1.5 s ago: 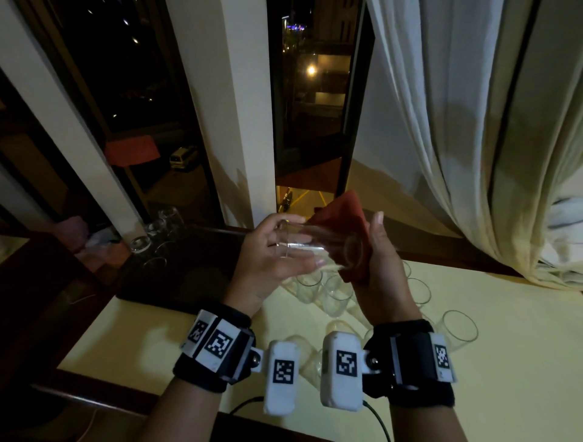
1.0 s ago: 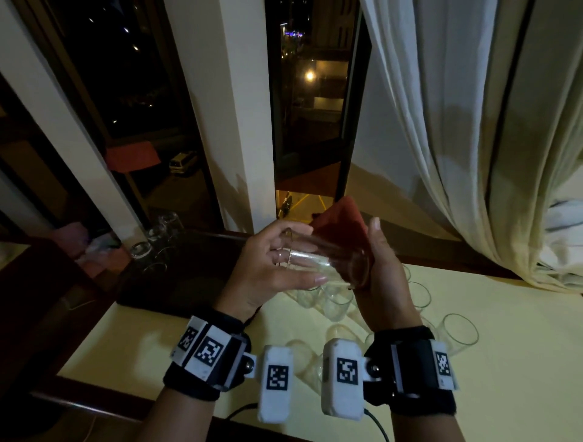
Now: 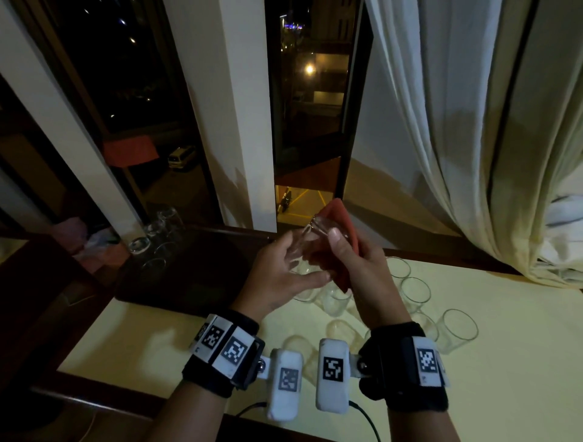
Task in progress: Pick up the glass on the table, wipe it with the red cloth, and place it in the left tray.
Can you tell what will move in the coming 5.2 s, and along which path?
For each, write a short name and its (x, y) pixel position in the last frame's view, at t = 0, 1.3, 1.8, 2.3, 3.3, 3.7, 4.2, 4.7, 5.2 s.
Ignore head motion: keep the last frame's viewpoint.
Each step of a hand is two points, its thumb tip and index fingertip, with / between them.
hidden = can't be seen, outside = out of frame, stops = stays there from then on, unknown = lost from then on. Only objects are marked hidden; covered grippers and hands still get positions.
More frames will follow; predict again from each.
clear drinking glass: (312, 242) (310, 249) (295, 236) (301, 246) (352, 259) (360, 262) (336, 236) (323, 237) (319, 239)
red cloth: (338, 235) (338, 244) (366, 235) (335, 260) (367, 263) (367, 262) (343, 236) (332, 240) (329, 244)
left hand: (332, 274)/(317, 236) (311, 279)/(301, 231) (297, 262)/(280, 221) (305, 272)/(292, 229) (364, 287)/(337, 240) (368, 294)/(343, 240) (338, 253)/(324, 220) (326, 247)/(319, 224) (316, 265)/(313, 225)
right hand: (332, 234)/(321, 227) (330, 259)/(323, 235) (395, 216)/(364, 213) (332, 251)/(324, 244) (395, 290)/(376, 249) (368, 281)/(366, 258) (347, 257)/(343, 231) (337, 266)/(331, 236) (334, 271)/(328, 244)

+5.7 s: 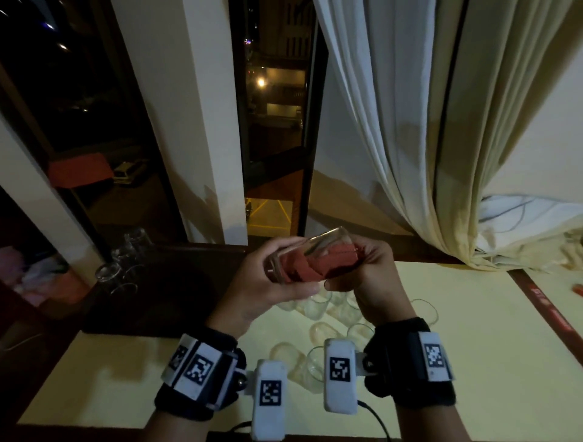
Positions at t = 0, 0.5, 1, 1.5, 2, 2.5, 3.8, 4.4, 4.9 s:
clear drinking glass: (313, 258) (312, 268) (301, 270) (307, 265) (317, 260) (306, 254) (282, 270) (269, 269) (252, 265)
red cloth: (321, 261) (318, 269) (305, 271) (314, 266) (323, 261) (314, 254) (290, 272) (276, 268) (259, 265)
left hand: (318, 287)/(305, 239) (316, 299)/(304, 247) (301, 299)/(290, 244) (313, 297)/(297, 241) (321, 292)/(307, 241) (306, 282)/(295, 236) (285, 289)/(272, 254) (278, 295)/(264, 249) (259, 284)/(245, 250)
right hand: (328, 284)/(320, 260) (322, 295)/(313, 264) (307, 291)/(302, 265) (319, 277)/(318, 260) (328, 280)/(324, 257) (315, 270)/(312, 250) (293, 298)/(289, 270) (278, 288)/(276, 259) (261, 283)/(261, 257)

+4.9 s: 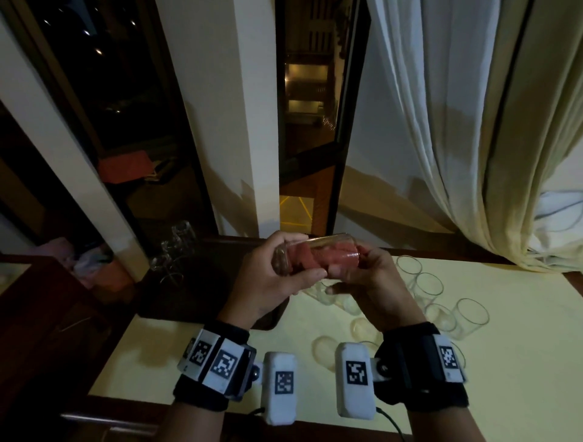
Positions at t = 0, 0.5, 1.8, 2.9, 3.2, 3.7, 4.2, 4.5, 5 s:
clear drinking glass: (316, 256) (318, 251) (343, 230) (349, 215) (362, 215) (353, 217) (322, 226) (276, 246) (183, 298)
red cloth: (322, 256) (326, 253) (350, 235) (355, 218) (368, 218) (358, 219) (329, 227) (306, 246) (275, 268)
left hand: (324, 274)/(308, 241) (328, 273)/(312, 237) (345, 247)/(334, 223) (355, 226)/(339, 211) (372, 235)/(352, 209) (357, 232)/(343, 213) (328, 241)/(316, 214) (280, 260)/(271, 231) (185, 305)/(177, 286)
right hand: (326, 274)/(323, 249) (328, 271)/(324, 246) (352, 256)/(352, 236) (361, 239)/(352, 216) (372, 237)/(368, 217) (364, 234)/(360, 218) (332, 239)/(324, 226) (306, 248)/(308, 245) (284, 266)/(285, 263)

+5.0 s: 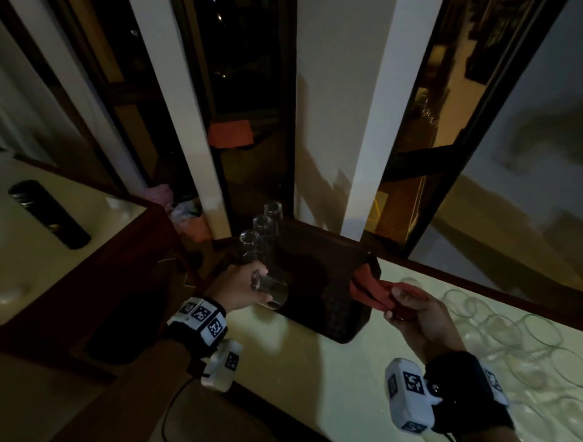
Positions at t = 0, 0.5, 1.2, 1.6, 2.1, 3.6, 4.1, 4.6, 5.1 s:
clear drinking glass: (270, 288) (239, 266) (237, 259) (238, 259) (242, 262) stops
red cloth: (378, 292) (380, 299) (395, 307) (402, 312) (492, 329) (516, 320) (481, 324) (478, 324) (477, 309)
clear drinking glass: (423, 319) (423, 319) (423, 319) (423, 319) (423, 319) (429, 312) (440, 311) (446, 313) (444, 301)
left hand: (271, 296)/(266, 273) (246, 282)/(247, 260) (242, 271)/(234, 245) (245, 274)/(232, 241) (356, 314)/(361, 303) (430, 302)/(406, 275) (457, 282)/(446, 285) (468, 286)/(456, 281) (461, 275)/(456, 276)
right hand: (390, 294)/(391, 289) (395, 301)/(392, 294) (410, 307)/(402, 298) (418, 314)/(410, 305) (520, 339)/(508, 327) (547, 331)/(538, 324) (488, 328)/(480, 319) (468, 327)/(465, 313) (476, 330)/(465, 278)

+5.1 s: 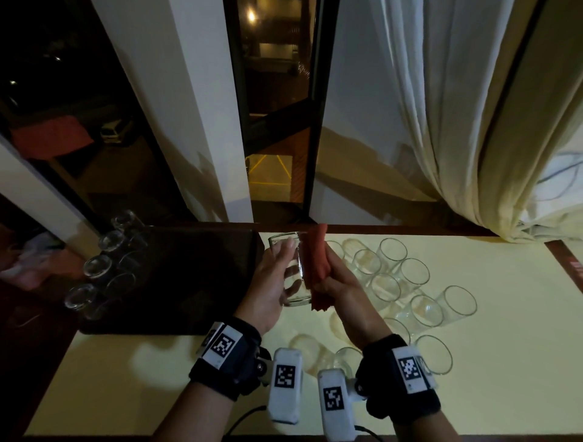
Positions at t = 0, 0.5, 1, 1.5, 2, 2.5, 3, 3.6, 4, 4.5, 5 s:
red cloth: (317, 266) (327, 267) (333, 257) (336, 250) (329, 244) (325, 235) (327, 235) (324, 236) (325, 240) (327, 238) (322, 241)
clear drinking glass: (291, 269) (301, 268) (308, 254) (310, 246) (308, 239) (304, 229) (310, 227) (307, 236) (309, 236) (312, 235) (306, 239)
left hand: (294, 241)/(299, 239) (311, 243)/(312, 241) (319, 234)/(308, 220) (321, 227)/(313, 211) (314, 222)/(313, 213) (307, 209)/(310, 204) (311, 215)/(314, 204) (299, 220)/(295, 209) (303, 218)/(307, 213) (302, 217)/(302, 212) (300, 218)/(293, 212)
right hand: (317, 288)/(305, 240) (318, 263)/(303, 243) (343, 241)/(312, 234) (335, 232)/(316, 218) (331, 226)/(310, 213) (327, 219)/(306, 204) (336, 220)/(311, 209) (329, 220)/(314, 204) (333, 223)/(308, 215) (335, 222)/(316, 210) (327, 223)/(312, 211)

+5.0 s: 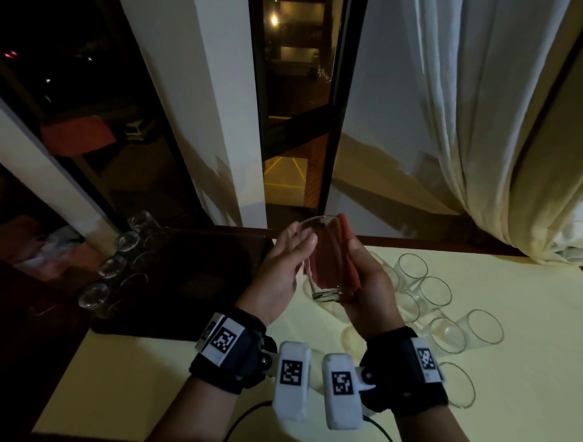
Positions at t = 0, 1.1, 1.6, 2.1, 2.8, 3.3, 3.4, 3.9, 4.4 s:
red cloth: (340, 257) (343, 264) (345, 264) (348, 264) (345, 260) (349, 255) (352, 253) (343, 257) (342, 258)
clear drinking glass: (324, 258) (325, 274) (330, 270) (333, 261) (328, 258) (333, 253) (337, 252) (327, 260) (322, 255)
left hand: (318, 232)/(310, 224) (337, 253)/(309, 221) (344, 244)/(319, 223) (341, 238)/(334, 229) (337, 235)/(313, 216) (334, 235)/(333, 225) (326, 236)/(318, 220) (339, 231)/(321, 220) (338, 235)/(329, 223)
right hand: (347, 239)/(331, 225) (347, 245)/(338, 226) (353, 248)/(345, 228) (358, 246)/(337, 232) (350, 241)/(336, 224) (360, 239)/(336, 225) (360, 235)/(341, 223) (351, 240)/(342, 222) (345, 239)/(335, 223)

